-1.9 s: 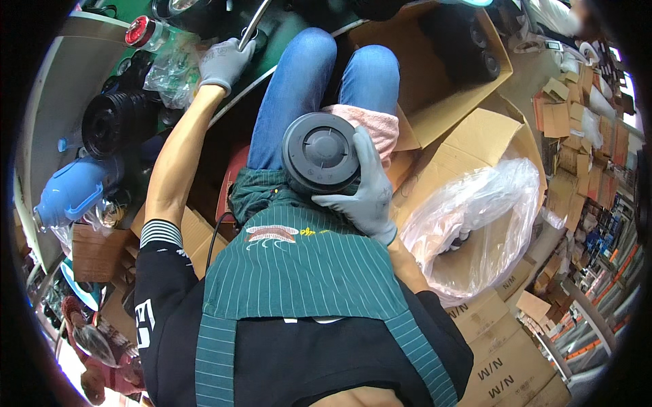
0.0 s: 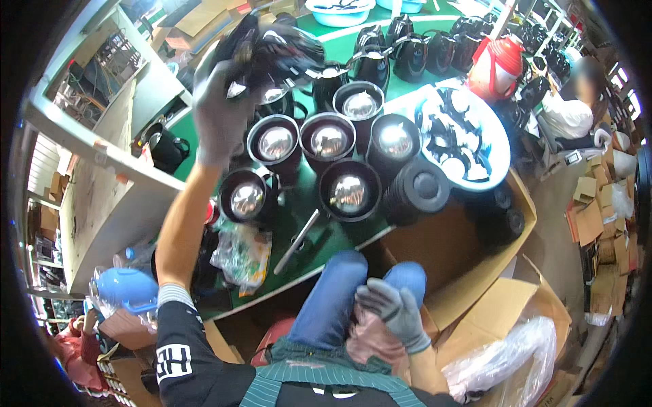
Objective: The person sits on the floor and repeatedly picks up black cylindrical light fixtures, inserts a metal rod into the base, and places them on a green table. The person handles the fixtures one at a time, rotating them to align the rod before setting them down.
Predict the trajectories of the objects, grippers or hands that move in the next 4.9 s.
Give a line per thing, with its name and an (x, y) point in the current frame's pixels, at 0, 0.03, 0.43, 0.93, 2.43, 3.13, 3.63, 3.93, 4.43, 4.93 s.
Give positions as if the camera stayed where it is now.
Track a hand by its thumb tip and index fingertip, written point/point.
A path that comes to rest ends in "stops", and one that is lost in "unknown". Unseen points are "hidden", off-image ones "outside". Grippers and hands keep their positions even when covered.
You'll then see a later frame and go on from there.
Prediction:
black thermos jug: (273, 56) (274, 43) (301, 67) (303, 72) (303, 72) (303, 72) (303, 72) (303, 72) hidden hidden
black thermos jug: (275, 102) (275, 102) (275, 102) (274, 97) (296, 284) (320, 302) (322, 314) (316, 322) (317, 334) (299, 345)
round black base cap: (426, 186) (426, 186) (426, 186) (426, 186) (426, 186) (357, 312) (376, 325) (376, 320) (378, 344) (352, 364)
left hand: (274, 103)/(250, 77) (274, 67)/(253, 45) (303, 71)/(299, 56) (259, 114)/(267, 103) (287, 279)/(306, 278) (313, 297)/(328, 289) (291, 296)/(298, 280) (279, 303)/(280, 283) (292, 308)/(297, 286) (259, 301)/(289, 295)
right hand: (409, 286)/(371, 278) (407, 287)/(371, 282) (398, 292)/(358, 284) (396, 282)/(359, 274) (390, 260)/(402, 231) (339, 349)/(354, 288) (370, 353)/(375, 289) (388, 324)/(384, 289) (410, 327)/(382, 296) (355, 371)/(387, 307)

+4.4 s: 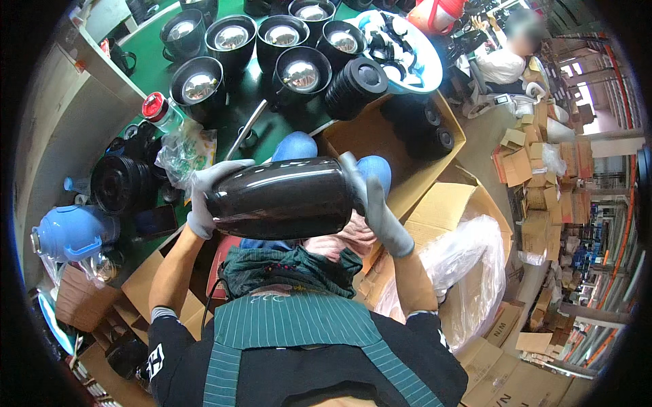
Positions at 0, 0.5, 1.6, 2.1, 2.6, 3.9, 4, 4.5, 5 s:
metal T-handle socket wrench: (247, 132) (247, 132) (247, 132) (237, 128) (318, 190) (304, 212) (311, 210) (323, 232) (291, 168)
black thermos jug: (280, 198) (267, 202) (312, 210) (312, 215) (302, 234) stops
round black base cap: (347, 193) (334, 197) (368, 198) (319, 198) (307, 222) stops
left hand: (245, 187)/(248, 163) (211, 181)/(241, 173) (275, 210)/(284, 179) (235, 147)/(222, 127) (306, 207)/(314, 173) (268, 169)/(280, 176) (291, 158)/(302, 184) (379, 205)/(362, 220) (267, 112)/(277, 131)
right hand: (373, 176)/(335, 161) (331, 228)/(347, 153) (359, 190)/(345, 166) (319, 182)/(311, 159) (360, 157)/(341, 148) (356, 190)/(328, 201) (375, 207)/(353, 236) (286, 302)/(299, 295) (330, 237)/(345, 195)

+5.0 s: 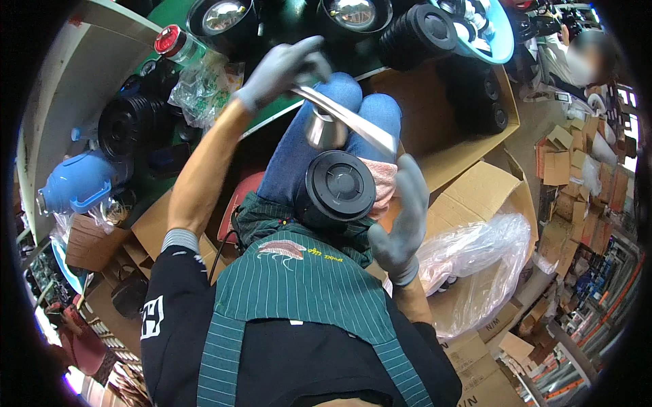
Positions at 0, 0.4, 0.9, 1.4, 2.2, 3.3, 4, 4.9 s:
metal T-handle socket wrench: (334, 119) (281, 66) (276, 68) stops
black thermos jug: (333, 195) (333, 198) (345, 132) outside outside outside hidden hidden
black thermos jug: outside outside outside outside outside (342, 140) (278, 109) (312, 147)
round black base cap: (341, 185) (342, 179) (436, 114) hidden hidden hidden hidden hidden
round black base cap: (436, 27) (436, 27) (436, 27) (436, 27) (436, 27) (436, 27) (429, 27) (371, 155)
left hand: (317, 48)/(326, 72) (276, 84)/(265, 64) (287, 171)/(268, 122) outside outside (258, 158)/(270, 113) (259, 134)/(272, 126) (283, 170)/(300, 163)
right hand: (365, 218)/(395, 173) (330, 216)/(358, 170) (444, 160)/(406, 118) (396, 147)/(370, 126) (354, 150)/(343, 124) (381, 181)/(393, 159) (406, 36)/(442, 19) (360, 214)/(370, 129)

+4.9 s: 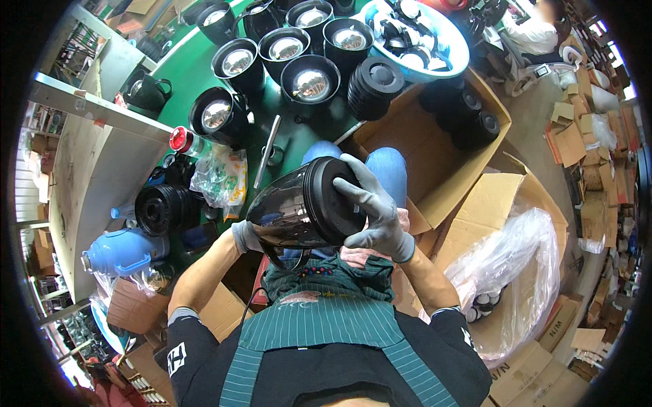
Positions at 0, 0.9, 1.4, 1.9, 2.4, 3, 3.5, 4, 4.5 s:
black thermos jug: (301, 207) (289, 213) (292, 219) (307, 220) (322, 206) (307, 214) (298, 226) (312, 223) (354, 224)
round black base cap: (337, 200) (356, 197) (357, 206) (376, 220) (380, 196) (371, 203) (369, 218) (381, 209) (391, 219)
left hand: (291, 231)/(304, 223) (259, 214)/(250, 188) (264, 212)/(261, 187) (261, 192)/(271, 190) (286, 223)/(290, 197) (270, 205)/(270, 186) (268, 213)/(268, 192) (267, 219)/(275, 195) (308, 203)/(304, 169)
right hand: (341, 250)/(335, 180) (353, 179)/(343, 155) (357, 203)/(354, 169) (374, 246)/(374, 181) (379, 204)/(367, 159) (381, 190)/(358, 160) (381, 232)/(364, 166) (380, 172)/(358, 158) (378, 208)/(392, 182)

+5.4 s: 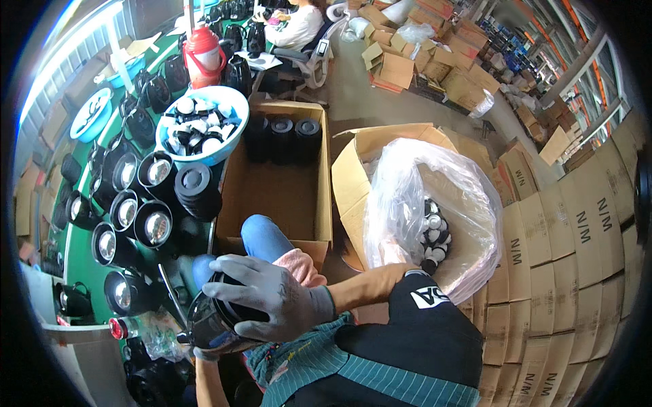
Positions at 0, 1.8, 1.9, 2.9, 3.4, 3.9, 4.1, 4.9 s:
black thermos jug: (222, 317) (218, 309) (221, 311) (228, 311) (255, 278) (238, 270) (245, 278) (242, 286)
round black base cap: (239, 297) (232, 275) (244, 272) (229, 281) (229, 275) (230, 269) (230, 266) (253, 264)
left hand: (221, 305)/(214, 292) (190, 325)/(178, 310) (189, 327)/(181, 313) (193, 328)/(187, 316) (205, 337)/(170, 294) (222, 315)/(197, 293) (196, 304)/(210, 284) (195, 322)/(197, 310)
right hand: (237, 327)/(210, 286) (238, 277)/(224, 260) (242, 292)/(220, 253) (243, 287)/(208, 254) (256, 282)/(248, 248) (265, 259)/(251, 246) (239, 284)/(218, 241) (254, 270)/(243, 238)

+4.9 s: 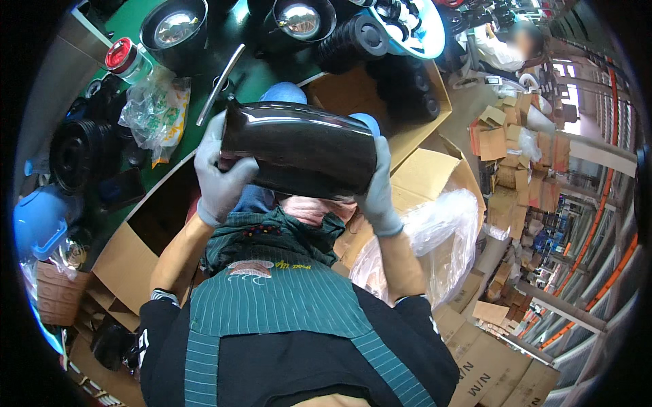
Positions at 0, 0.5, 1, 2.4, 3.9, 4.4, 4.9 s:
metal T-handle socket wrench: (221, 85) (221, 85) (221, 85) (326, 156) (304, 161) (297, 189) (294, 179)
black thermos jug: (298, 150) (290, 150) (328, 191) (277, 204) stops
round black base cap: (372, 163) (370, 169) hidden (288, 190) stops
left hand: (242, 139)/(251, 128) (237, 150)/(238, 132) (340, 243)/(332, 198) (317, 195)/(326, 125) (379, 145)/(373, 157) (300, 157)/(285, 144) (286, 178)/(259, 178)
right hand: (359, 165)/(372, 129) (357, 183)/(363, 142) (331, 182)/(328, 152) (339, 110)/(315, 96) (279, 260)/(273, 245) (357, 108)/(304, 84) (347, 99)/(294, 76)

